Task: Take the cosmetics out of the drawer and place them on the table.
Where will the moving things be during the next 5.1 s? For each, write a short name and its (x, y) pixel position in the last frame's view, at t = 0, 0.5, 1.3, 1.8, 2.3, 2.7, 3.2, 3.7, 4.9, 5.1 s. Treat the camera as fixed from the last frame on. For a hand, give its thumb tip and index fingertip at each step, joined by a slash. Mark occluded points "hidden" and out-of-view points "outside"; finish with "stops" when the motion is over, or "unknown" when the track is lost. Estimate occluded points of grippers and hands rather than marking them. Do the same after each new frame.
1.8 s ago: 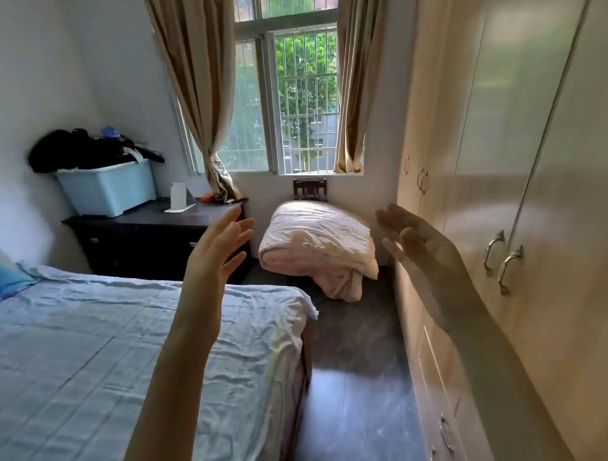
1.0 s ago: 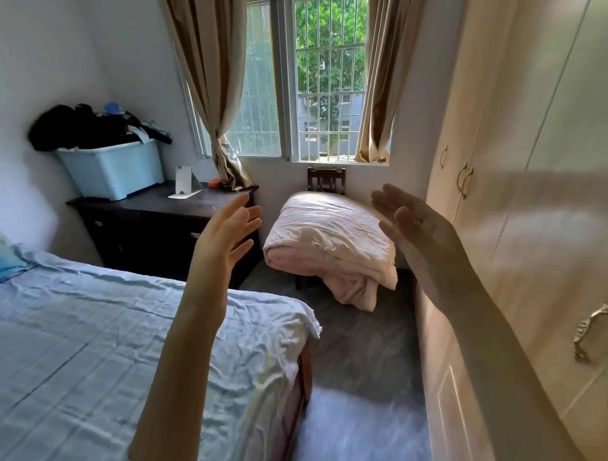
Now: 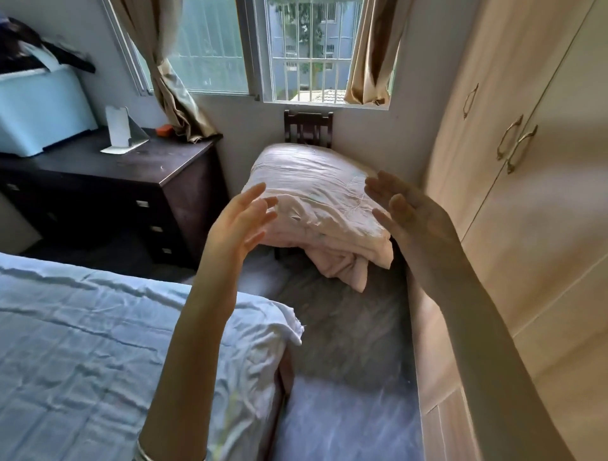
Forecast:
left hand: (264, 202)/(270, 181) (328, 165)/(327, 155) (262, 126)/(260, 122) (227, 126)/(225, 122) (225, 113)/(217, 113) (199, 119)/(191, 119) (129, 107)/(122, 106) (76, 117)/(70, 118) outside outside
right hand: (397, 201)/(374, 172) (421, 144)/(395, 141) (312, 110)/(303, 110) (268, 107)/(259, 106) (257, 93)/(243, 99) (234, 93)/(219, 101) (167, 87)/(154, 95) (109, 96)/(97, 105) outside outside

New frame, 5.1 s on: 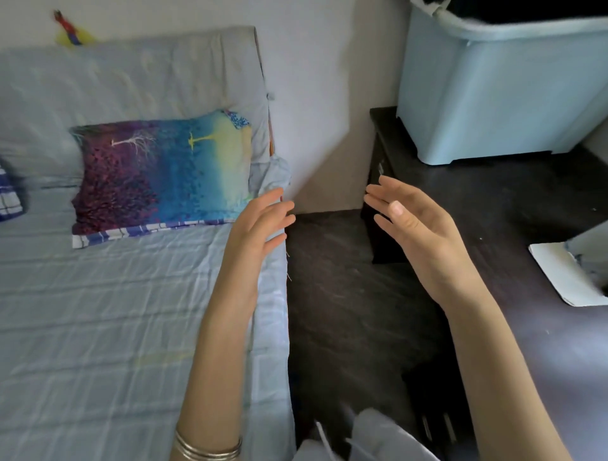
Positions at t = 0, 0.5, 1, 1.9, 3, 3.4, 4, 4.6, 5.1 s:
dark wooden drawer: (379, 167) (379, 167) (379, 167) (379, 167) (376, 163) (367, 158) (352, 161) stops
left hand: (289, 207)/(290, 189) (313, 117)/(315, 110) (325, 81)/(326, 80) (347, 112)/(350, 114) (374, 155)/(378, 165) (363, 152)/(363, 168) (334, 161)/(333, 171) (343, 163)/(344, 163) (349, 186)/(344, 188)
right hand: (387, 207)/(373, 179) (379, 97)/(373, 99) (370, 63)/(367, 71) (361, 93)/(367, 99) (365, 151)/(376, 152) (350, 151)/(359, 155) (325, 153)/(332, 160) (346, 167)/(350, 169) (349, 181)/(348, 183)

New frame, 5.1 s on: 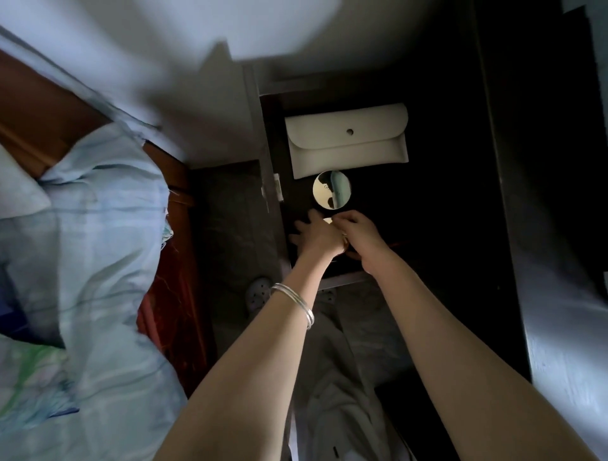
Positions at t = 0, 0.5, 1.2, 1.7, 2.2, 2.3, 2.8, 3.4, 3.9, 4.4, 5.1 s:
gold compact with flower emblem: (334, 230) (361, 187) outside outside outside outside outside stops
round powder jar with mirrored lid: (332, 190) (332, 190) (332, 190) (332, 190) (332, 190) (332, 190) (332, 190) (337, 189) (335, 186) (367, 194) outside
left hand: (333, 229)/(318, 219) (354, 161)/(352, 163) outside outside outside outside (470, 286)/(458, 262) (333, 187)/(330, 163) (334, 177)/(338, 173) (365, 186)/(370, 178) outside
right hand: (335, 220)/(329, 217) (368, 175)/(367, 159) outside outside outside outside (569, 351)/(580, 296) (337, 192)/(339, 171) (338, 180)/(333, 168) (386, 193)/(390, 167) outside

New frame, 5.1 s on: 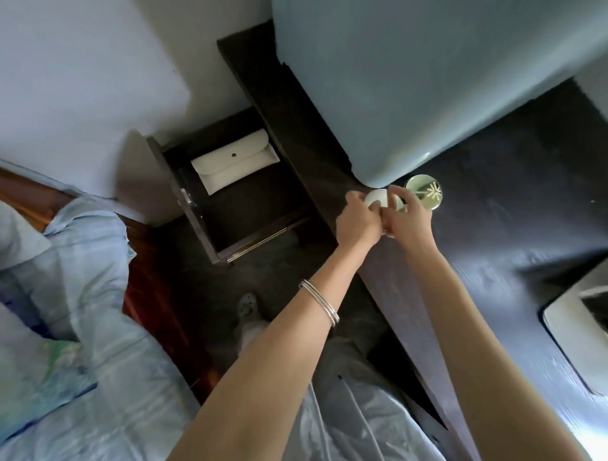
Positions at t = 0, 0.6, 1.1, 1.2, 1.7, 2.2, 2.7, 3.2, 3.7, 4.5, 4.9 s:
round powder jar with mirrored lid: (382, 202) (441, 221) (445, 225) stops
thin black makeup brush: hidden hidden hidden hidden hidden hidden hidden hidden (243, 203) (416, 246) (414, 222)
left hand: (373, 200)/(363, 198) (436, 227)/(427, 216) (372, 209)/(370, 197) (338, 202)/(335, 191) (222, 200)/(219, 195) (228, 201)/(234, 200) (243, 233)/(247, 238) (249, 234)/(249, 238) (230, 208)/(235, 224) (396, 227)/(387, 215) (386, 230)/(391, 223)
right hand: (378, 210)/(383, 187) (436, 228)/(448, 209) (390, 206)/(396, 188) (354, 204)/(360, 185) (237, 189)/(246, 173) (262, 197)/(254, 195) (270, 223)/(267, 223) (259, 224)/(265, 223) (232, 211)/(240, 214) (409, 236)/(412, 234) (409, 228)/(408, 217)

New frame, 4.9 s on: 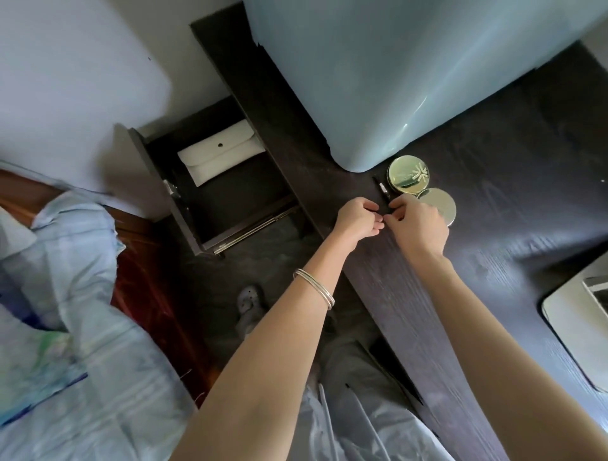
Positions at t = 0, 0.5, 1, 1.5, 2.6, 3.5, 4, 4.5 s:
thin black makeup brush: (391, 206) (404, 221) stops
red cosmetic pencil: hidden hidden hidden hidden (311, 190) (382, 209) (390, 212) (390, 212)
left hand: (368, 217)/(375, 209) (240, 202)/(247, 195) (240, 211)/(248, 212) (252, 216)/(259, 221) (305, 179)/(309, 176) (377, 221)/(372, 213) (250, 189)/(252, 184) (200, 172)/(195, 177)
right hand: (392, 214)/(392, 203) (263, 205)/(255, 201) (257, 205)/(256, 208) (273, 207)/(271, 207) (303, 212)/(307, 204) (388, 223)/(381, 221) (262, 187)/(259, 184) (209, 171)/(215, 175)

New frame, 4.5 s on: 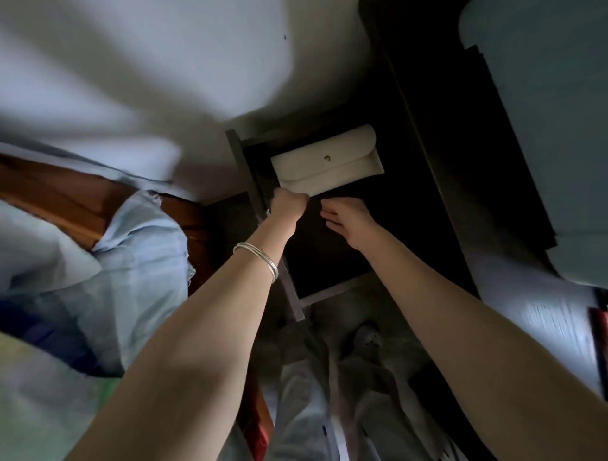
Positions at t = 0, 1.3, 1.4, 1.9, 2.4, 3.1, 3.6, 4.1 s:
cream snap-button pouch: (328, 163) (365, 277) (380, 311) (600, 437) outside outside stops
left hand: (306, 199)/(292, 199) (355, 272)/(353, 258) (387, 322)/(368, 279) outside outside (463, 304)/(457, 268) (287, 261)/(255, 247) (322, 239)/(282, 227)
right hand: (321, 204)/(323, 205) (375, 294)/(370, 273) (392, 341)/(383, 302) outside/(606, 450) outside (496, 338)/(505, 298) (273, 287)/(279, 265) (307, 261)/(307, 247)

